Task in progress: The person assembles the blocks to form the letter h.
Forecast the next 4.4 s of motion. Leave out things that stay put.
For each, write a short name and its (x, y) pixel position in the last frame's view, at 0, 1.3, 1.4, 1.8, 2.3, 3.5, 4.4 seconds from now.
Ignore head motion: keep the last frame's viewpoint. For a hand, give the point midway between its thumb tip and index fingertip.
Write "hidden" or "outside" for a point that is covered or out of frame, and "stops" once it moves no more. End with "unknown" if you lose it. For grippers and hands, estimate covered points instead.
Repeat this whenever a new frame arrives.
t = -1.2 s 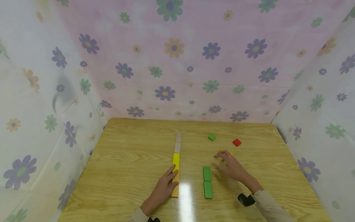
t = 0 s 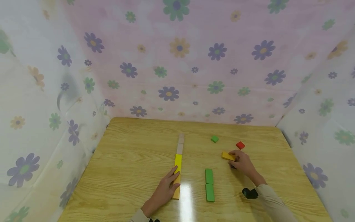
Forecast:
orange rectangular block: (229, 157) (218, 151) (216, 151) (208, 152) (202, 154) (190, 159) (188, 158)
right hand: (232, 159) (222, 153) (220, 153) (213, 154) (206, 156) (194, 160) (192, 160)

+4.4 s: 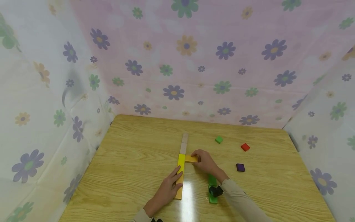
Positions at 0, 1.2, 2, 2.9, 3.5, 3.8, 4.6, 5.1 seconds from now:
purple square block: (240, 167) (240, 167) (240, 167) (240, 167) (242, 168) (242, 169) (234, 167) (230, 164)
right hand: (195, 161) (222, 159) (231, 165) (237, 165) (243, 168) (241, 169) (236, 168) (232, 165)

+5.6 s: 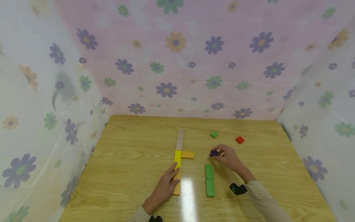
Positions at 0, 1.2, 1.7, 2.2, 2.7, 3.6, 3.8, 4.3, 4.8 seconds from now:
purple square block: (214, 154) (198, 152) (198, 155) stops
right hand: (215, 155) (200, 154) (201, 157) (199, 157) (202, 154) (219, 140) (220, 138) (215, 134) (214, 135)

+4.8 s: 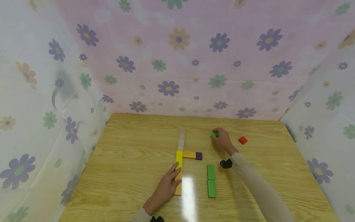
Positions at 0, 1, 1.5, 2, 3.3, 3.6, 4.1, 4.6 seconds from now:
green square block: (214, 135) (215, 150) (213, 153) (210, 155) (206, 158) stops
right hand: (216, 135) (217, 151) (214, 155) (212, 156) (207, 159) (208, 158) (207, 158) (219, 151)

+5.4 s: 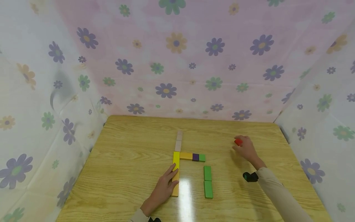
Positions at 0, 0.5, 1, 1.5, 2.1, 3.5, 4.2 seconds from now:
red square block: (239, 142) (238, 142) (237, 142) (233, 144) (226, 147) (211, 157) (209, 159)
right hand: (238, 142) (238, 143) (240, 143) (234, 145) (228, 148) (212, 158) (210, 161)

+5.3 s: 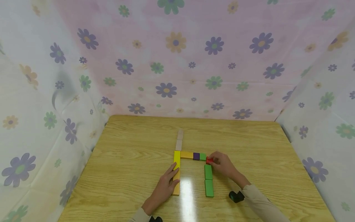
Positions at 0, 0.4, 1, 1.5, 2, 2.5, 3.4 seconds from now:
right hand: (212, 162) (212, 165) (210, 172) (209, 180) (209, 185) (206, 186) unknown

